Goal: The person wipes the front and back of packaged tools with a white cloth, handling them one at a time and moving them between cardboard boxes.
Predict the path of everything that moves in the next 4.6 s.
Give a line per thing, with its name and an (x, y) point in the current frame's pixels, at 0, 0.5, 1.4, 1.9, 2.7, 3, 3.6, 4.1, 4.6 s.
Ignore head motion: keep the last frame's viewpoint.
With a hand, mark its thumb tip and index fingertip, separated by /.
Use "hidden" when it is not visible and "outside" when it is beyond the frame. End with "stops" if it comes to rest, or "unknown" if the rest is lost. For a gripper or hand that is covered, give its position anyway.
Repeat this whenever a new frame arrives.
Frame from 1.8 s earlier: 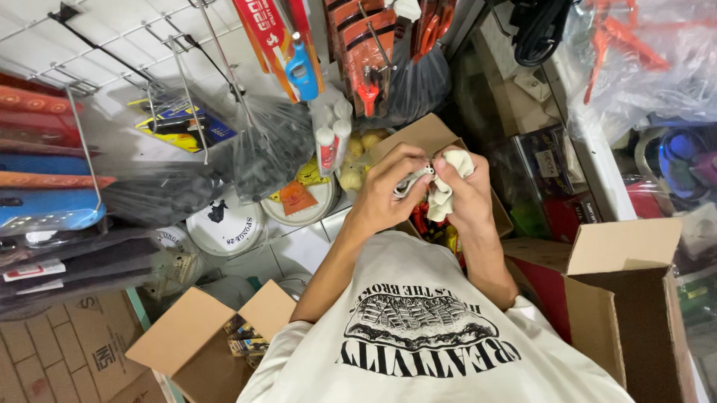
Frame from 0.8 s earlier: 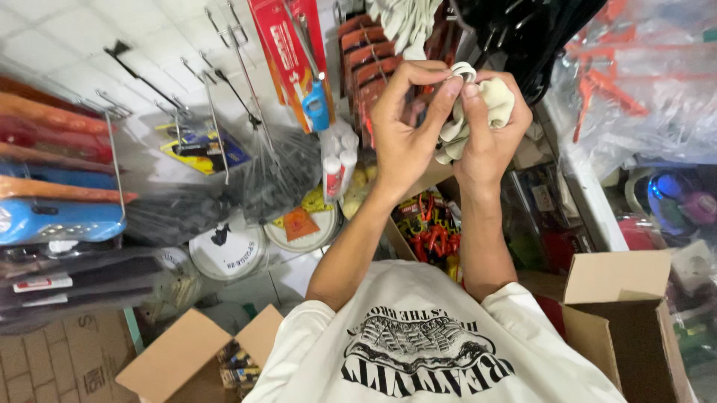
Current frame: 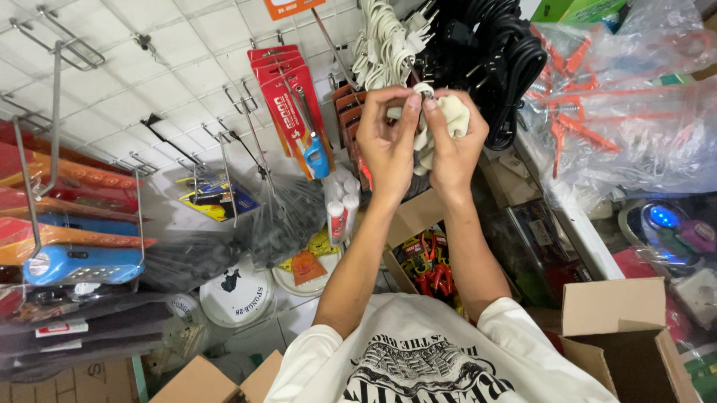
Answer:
white cloth: (450, 118) (447, 88) (356, 238) (318, 321) (255, 379) (258, 358) (260, 359) (262, 360) (261, 371)
bundled white power cord: (421, 118) (416, 81) hidden hidden hidden hidden hidden hidden hidden
Rambo soldering iron pack: hidden hidden hidden hidden (228, 402) (272, 375) (283, 376) (265, 379) (254, 389)
Rambo soldering iron pack: hidden hidden hidden hidden hidden hidden hidden (275, 390) outside
left hand: (418, 102)/(408, 94) (415, 71)/(405, 63) (327, 261)/(330, 255) (279, 367)/(286, 358) outside (247, 380)/(245, 378) (253, 375)/(252, 376) (240, 377)/(234, 383) outside/(219, 386)
right hand: (429, 104)/(431, 100) (424, 77)/(429, 71) (344, 238)/(342, 233) (309, 326)/(307, 321) (250, 395)/(249, 380) (260, 366)/(257, 357) (276, 369)/(274, 352) (260, 375)/(258, 360) (248, 386)/(246, 374)

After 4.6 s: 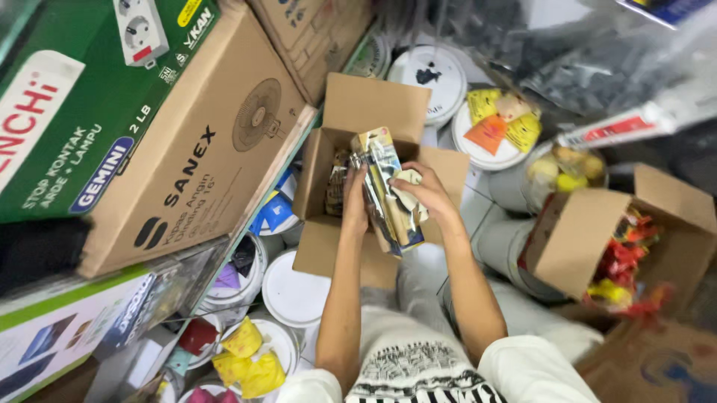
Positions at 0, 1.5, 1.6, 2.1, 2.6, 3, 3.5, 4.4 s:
white cloth: (408, 185) (560, 212) (557, 213) (541, 228) (528, 254) (531, 270) (513, 267) (537, 242)
Rambo soldering iron pack: (390, 190) (501, 238) (502, 235) (487, 216) (488, 201) (468, 177) (474, 171) (479, 176)
Rambo soldering iron pack: (375, 204) hidden hidden (477, 178) (473, 164) (458, 177) (466, 174) (464, 175)
left hand: (363, 169)/(365, 158) (511, 226)/(519, 226) (514, 220)/(520, 220) (497, 197)/(499, 194) (497, 176)/(505, 183) (468, 151)/(480, 147) (462, 139)/(493, 141) (478, 163)/(461, 139)
right hand: (392, 183)/(394, 174) (556, 207)/(564, 206) (554, 208)/(559, 207) (532, 223)/(542, 215) (520, 255)/(524, 241) (525, 264)/(530, 253) (505, 262)/(518, 252) (530, 236)/(551, 226)

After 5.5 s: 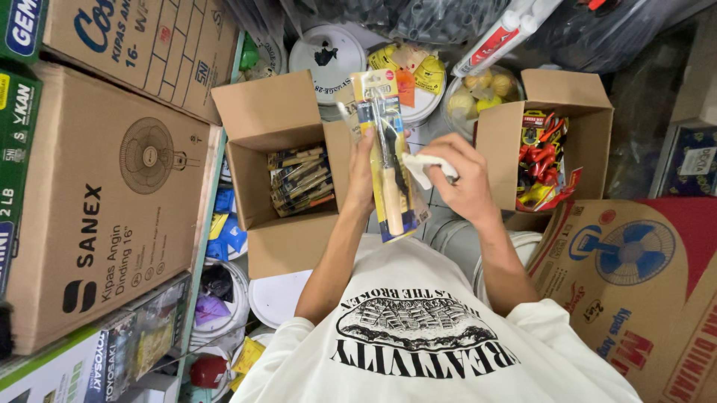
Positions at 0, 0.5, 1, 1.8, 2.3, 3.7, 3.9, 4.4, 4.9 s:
white cloth: (427, 169) (447, 124) (434, 127) (395, 192) (407, 211) (498, 167) (507, 163) (538, 136) (540, 75)
Rambo soldering iron pack: (387, 154) (397, 156) (390, 167) (377, 158) (360, 145) (447, 182) (459, 181) (490, 155) (479, 123)
Rambo soldering iron pack: (367, 151) (379, 142) hidden hidden (342, 143) (431, 157) (437, 156) (471, 141) (467, 107)
left hand: (368, 127)/(400, 130) (384, 133)/(403, 133) (375, 142)/(388, 138) (360, 129)/(353, 120) (327, 110)/(336, 102) (449, 162)/(461, 150) (458, 158)/(459, 144) (490, 168)/(497, 144) (493, 118)/(502, 104)
right hand: (432, 166)/(422, 153) (442, 130)/(447, 108) (435, 137)/(432, 115) (392, 180)/(380, 160) (422, 220)/(406, 213) (483, 143)/(488, 133) (497, 138)/(502, 137) (531, 113)/(534, 112) (524, 76)/(544, 63)

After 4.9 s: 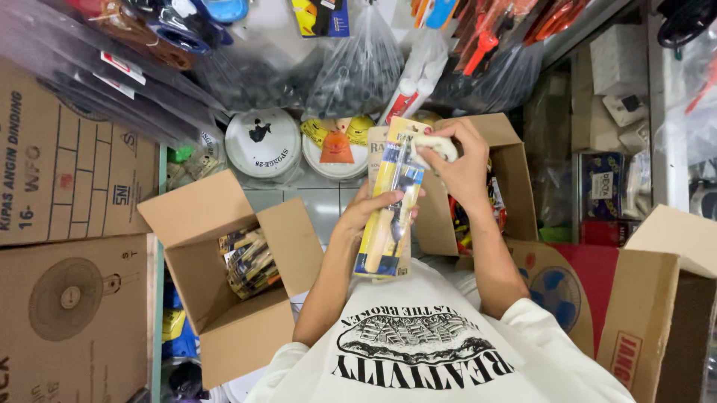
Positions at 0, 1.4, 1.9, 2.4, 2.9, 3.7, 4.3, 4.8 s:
white cloth: (435, 149) (415, 135) (433, 134) (417, 138) (423, 75) (395, 91) (383, 123) (402, 178)
Rambo soldering iron pack: (391, 198) (387, 151) (403, 151) (380, 137) (378, 144) (376, 125) (365, 113) (346, 113)
Rambo soldering iron pack: (376, 185) (376, 147) (373, 164) (355, 144) (354, 144) (349, 125) (337, 111) (316, 109)
left hand: (401, 194)/(410, 175) (405, 147)/(380, 107) (388, 157)/(395, 137) (373, 151)/(370, 125) (368, 165)/(373, 134) (370, 132)/(361, 110) (352, 107)/(347, 93) (338, 106)/(328, 92)
right hand: (422, 150)/(436, 138) (400, 120)/(402, 101) (434, 109)/(416, 105) (405, 130)/(417, 115) (412, 74)/(427, 63) (396, 98)/(398, 77) (380, 131)/(379, 110) (402, 179)/(390, 173)

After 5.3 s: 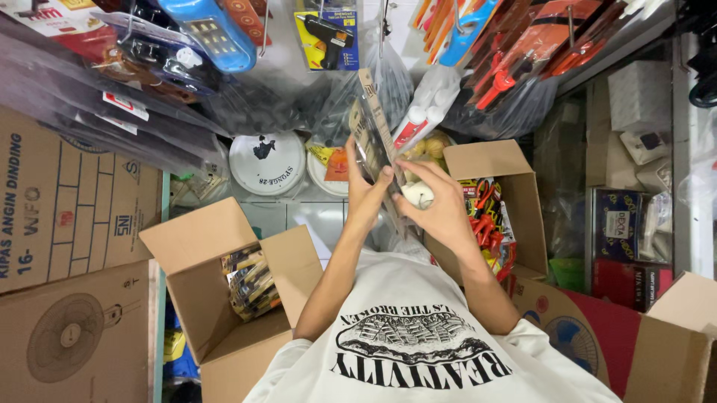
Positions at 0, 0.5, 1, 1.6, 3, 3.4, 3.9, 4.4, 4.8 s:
white cloth: (418, 195) (453, 186) (472, 170) (467, 134) (446, 78) (438, 65) (423, 79) (417, 108) (435, 162)
Rambo soldering iron pack: (384, 146) (408, 146) (418, 152) (419, 148) (418, 52) (422, 23) (420, 6) (415, 3) (415, 3)
Rambo soldering iron pack: (370, 157) (367, 151) (373, 155) (379, 152) (397, 67) (400, 46) (404, 44) (395, 93) (399, 177)
left hand: (391, 167)/(358, 131) (391, 159)/(382, 135) (396, 163)/(387, 137) (399, 153)/(388, 119) (412, 89)/(407, 36) (411, 67)/(401, 19) (410, 51)/outside (407, 86)/(407, 64) (383, 141)/(412, 143)
right hand: (397, 199)/(402, 163) (440, 192)/(433, 173) (464, 159)/(460, 141) (447, 107)/(450, 106) (434, 52)/(458, 16) (421, 48)/(444, 0) (426, 24)/outside (426, 68)/(419, 49) (433, 158)/(447, 140)

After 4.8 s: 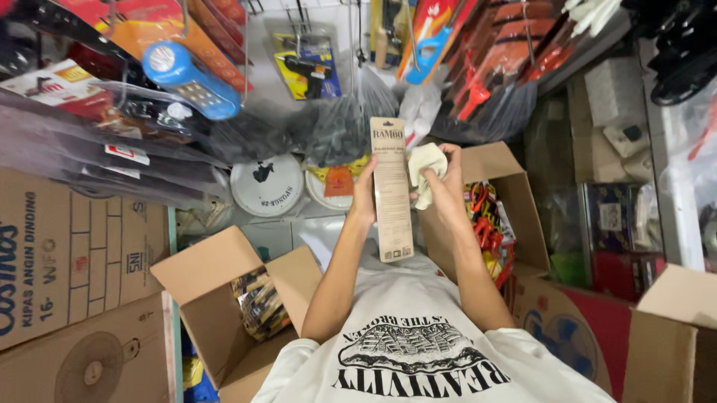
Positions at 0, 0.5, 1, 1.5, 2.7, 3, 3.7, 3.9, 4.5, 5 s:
white cloth: (426, 170) (400, 195) (400, 289) (388, 317) (392, 346) (383, 383) (374, 359) (393, 382) (374, 347) (357, 307)
Rambo soldering iron pack: (392, 189) (392, 227) (381, 265) (384, 291) (375, 308) (349, 305) (342, 309) (331, 299) (352, 318) (352, 319)
left hand: (372, 155)/(401, 155) (370, 194)/(392, 193) (353, 231)/(392, 238) (355, 257)/(386, 257) (371, 291)/(381, 278) (337, 286)/(340, 266) (330, 285)/(330, 262) (311, 283)/(311, 260) (359, 305)/(341, 276) (343, 300)/(359, 281)
right hand: (423, 167)/(435, 148) (397, 206)/(399, 190) (406, 298)/(396, 284) (399, 332)/(383, 312) (400, 360)/(395, 337) (395, 394)/(384, 375) (367, 376)/(365, 349) (388, 394)/(383, 371) (362, 347)/(362, 330) (356, 316)/(361, 299)

